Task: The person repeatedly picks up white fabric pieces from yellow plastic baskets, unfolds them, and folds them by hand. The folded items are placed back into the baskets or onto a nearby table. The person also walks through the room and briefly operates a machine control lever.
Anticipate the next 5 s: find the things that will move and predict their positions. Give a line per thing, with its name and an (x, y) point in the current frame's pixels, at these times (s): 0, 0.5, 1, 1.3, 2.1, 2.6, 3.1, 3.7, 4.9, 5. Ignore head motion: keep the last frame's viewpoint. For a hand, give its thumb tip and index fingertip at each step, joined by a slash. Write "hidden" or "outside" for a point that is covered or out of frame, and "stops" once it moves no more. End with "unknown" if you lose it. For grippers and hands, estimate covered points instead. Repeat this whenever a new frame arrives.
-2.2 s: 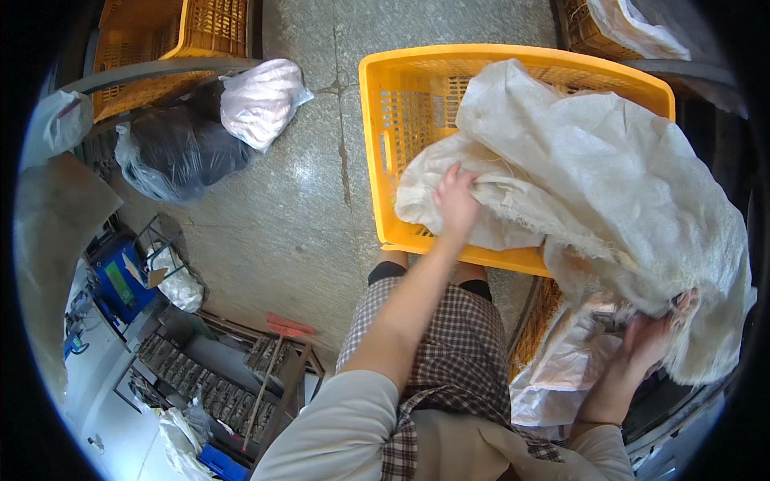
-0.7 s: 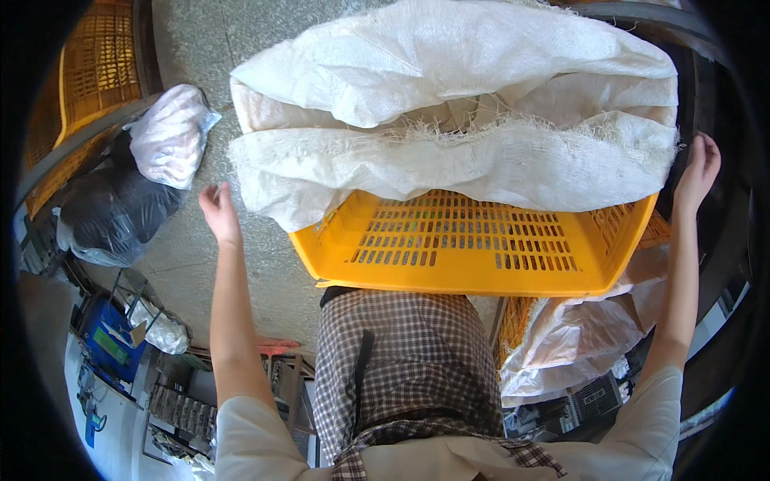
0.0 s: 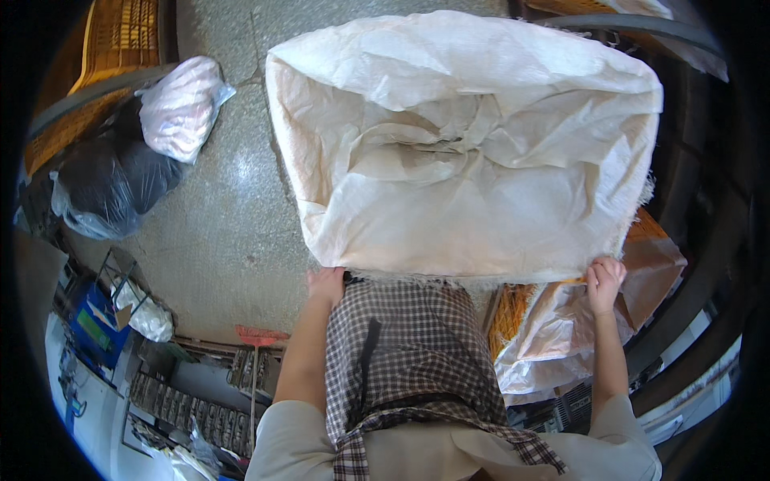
white woven sack: (457, 150) (455, 152) (469, 161) (471, 153) (484, 153) (606, 184) (615, 169) (579, 133) stops
yellow plastic crate: (457, 180) (458, 176) (462, 188) (464, 180) (495, 170) (613, 200) (611, 178) hidden hidden hidden
left hand: (338, 277)/(339, 265) (376, 288)/(378, 273) (303, 211)/(280, 195) (400, 167)/(422, 150) (314, 191)/(308, 176) (523, 203)/(522, 184) (542, 191)/(537, 171) (178, 242)/(176, 242) (116, 117)/(122, 119) (118, 119)/(123, 124)
right hand: (591, 272)/(594, 270) (600, 258)/(601, 246) (599, 202)/(603, 191) (542, 232)/(542, 216) (620, 184)/(628, 183) (713, 191)/(721, 195) (616, 265)/(641, 259) (518, 287)/(522, 266) (565, 58)/(560, 58) outside

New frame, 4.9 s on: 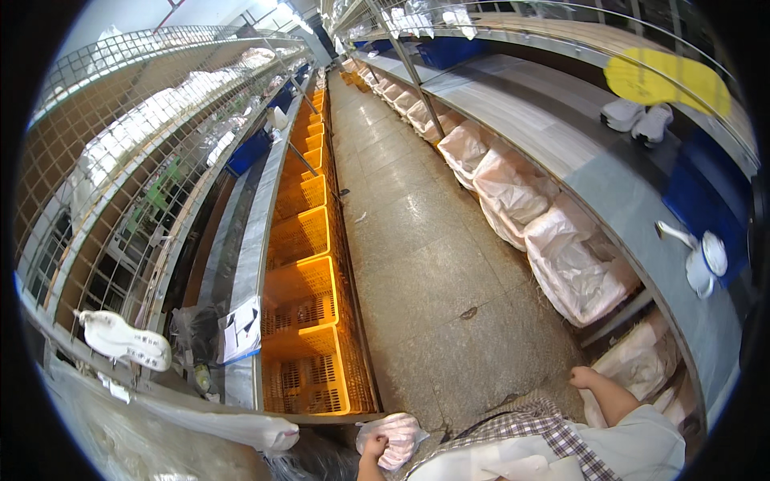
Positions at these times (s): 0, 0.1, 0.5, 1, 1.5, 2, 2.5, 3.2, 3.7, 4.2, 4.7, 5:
left hand: (387, 439)/(388, 440) (386, 440)/(387, 442) (373, 368)/(374, 371) (373, 207)/(375, 210) (346, 150)/(350, 151) (334, 130)/(338, 131) (327, 121)/(328, 123) (328, 117)/(328, 118) (324, 124)/(324, 125) (328, 99)/(328, 100) (326, 108)/(326, 108) (326, 92)/(326, 93)
right hand: (570, 384)/(572, 381) (552, 362)/(552, 359) (515, 263)/(518, 263) (500, 244)/(503, 246) (366, 140)/(370, 142) (350, 120)/(351, 122) (338, 107)/(338, 108) (371, 106)/(373, 107) (355, 88)/(356, 89) (364, 91)/(366, 92) (349, 81)/(351, 81) (349, 79)/(350, 79)

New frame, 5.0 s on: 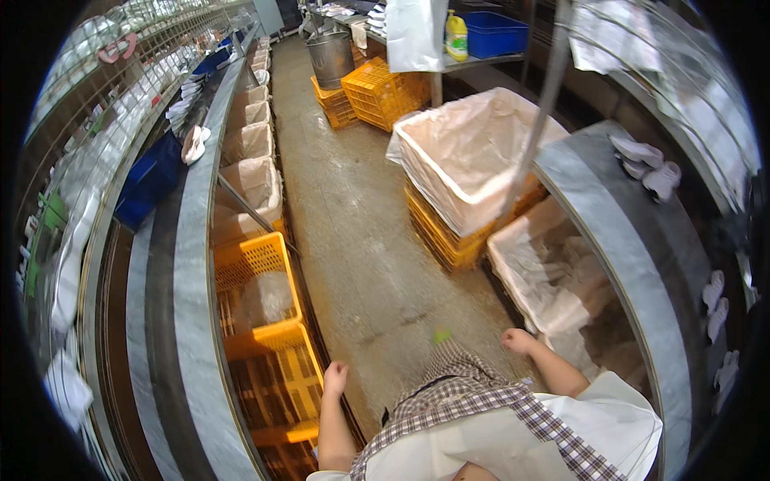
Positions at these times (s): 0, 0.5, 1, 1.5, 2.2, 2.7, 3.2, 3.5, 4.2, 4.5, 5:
left hand: (345, 369)/(343, 368) (306, 294)/(308, 297) (271, 183)/(271, 186) (267, 124)/(266, 126) (272, 75)/(272, 77) (272, 67)/(273, 69) (275, 56)/(275, 58) (270, 65)/(270, 66) (277, 50)/(276, 52) (283, 38)/(283, 39) (304, 35)/(304, 36)
right hand: (501, 344)/(502, 342) (368, 176)/(367, 177) (382, 148)/(386, 153) (326, 94)/(329, 97) (278, 57)/(279, 59) (281, 44)/(281, 45) (315, 59)/(318, 60) (315, 51)/(317, 52) (312, 44)/(314, 45) (312, 37)/(314, 38) (287, 45)/(287, 47)

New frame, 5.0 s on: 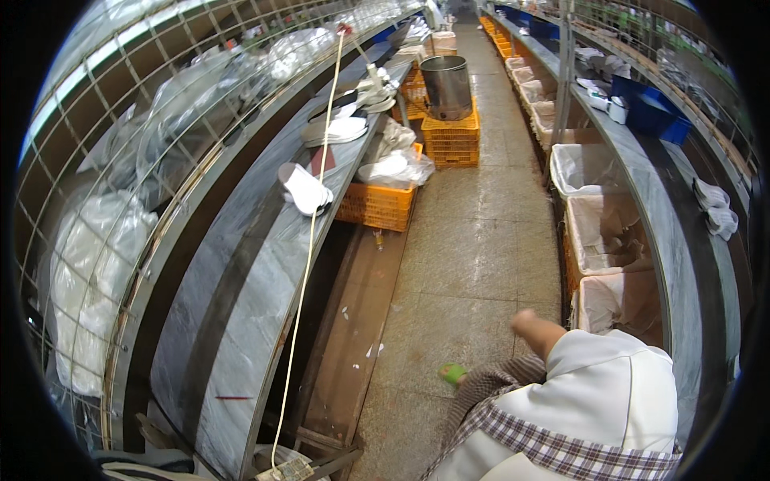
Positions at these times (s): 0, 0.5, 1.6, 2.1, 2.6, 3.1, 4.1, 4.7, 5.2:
left hand: (368, 473)/(372, 471) (415, 405)/(413, 406) (479, 331)/(482, 333) (461, 436)/(464, 432) outside outside unknown
right hand: (514, 337)/(516, 335) (556, 328)/(555, 330) (544, 306)/(544, 307) (504, 320)/(504, 319) (391, 420)/(392, 417) outside unknown

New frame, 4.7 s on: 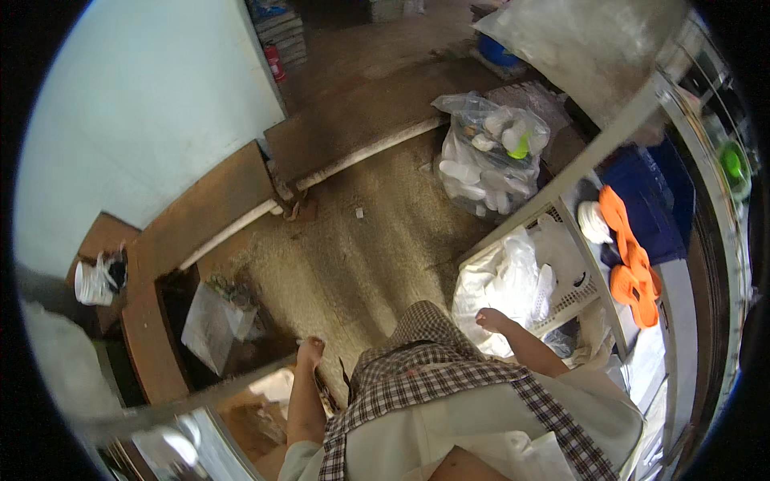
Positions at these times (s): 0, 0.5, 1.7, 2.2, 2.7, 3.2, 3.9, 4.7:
left hand: (322, 345)/(319, 344) (344, 163)/(333, 171) (383, 16)/(379, 23) (445, 11)/(440, 14) (532, 9)/(531, 11) (600, 49)/(600, 55) (655, 97)/(654, 102) (692, 122)/(690, 123)
right hand: (477, 323)/(478, 320) (440, 168)/(445, 173) (454, 93)/(454, 101) (505, 31)/(506, 37) (517, 59)/(515, 65) (601, 87)/(600, 94) (689, 108)/(691, 113) (715, 103)/(716, 103)

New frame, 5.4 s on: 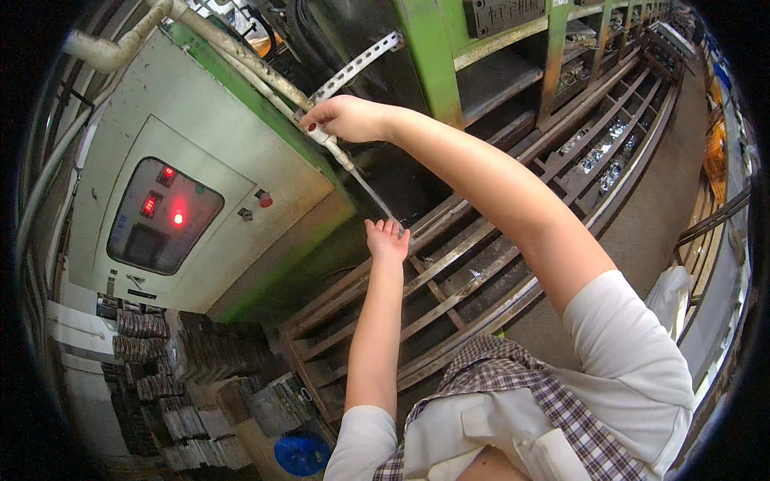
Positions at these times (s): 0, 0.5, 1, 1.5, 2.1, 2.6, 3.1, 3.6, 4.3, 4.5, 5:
left hand: (366, 221)/(380, 222) (375, 211)/(400, 197) (369, 209)/(385, 207) (374, 204)/(383, 209) (391, 208)/(401, 205) (385, 208)/(393, 211) (372, 214)/(396, 205) (362, 210)/(393, 193) (381, 202)/(375, 204) (337, 199)/(332, 186) (329, 157)/(328, 139)
right hand: (319, 133)/(302, 124) (395, 207)/(387, 204) (378, 205)/(370, 211) (382, 204)/(375, 210) (384, 207)/(378, 212) (398, 218)/(390, 214) (375, 194)/(372, 203) (380, 212)/(383, 213) (378, 199)/(365, 208) (360, 195)/(364, 200) (428, 235)/(431, 222)

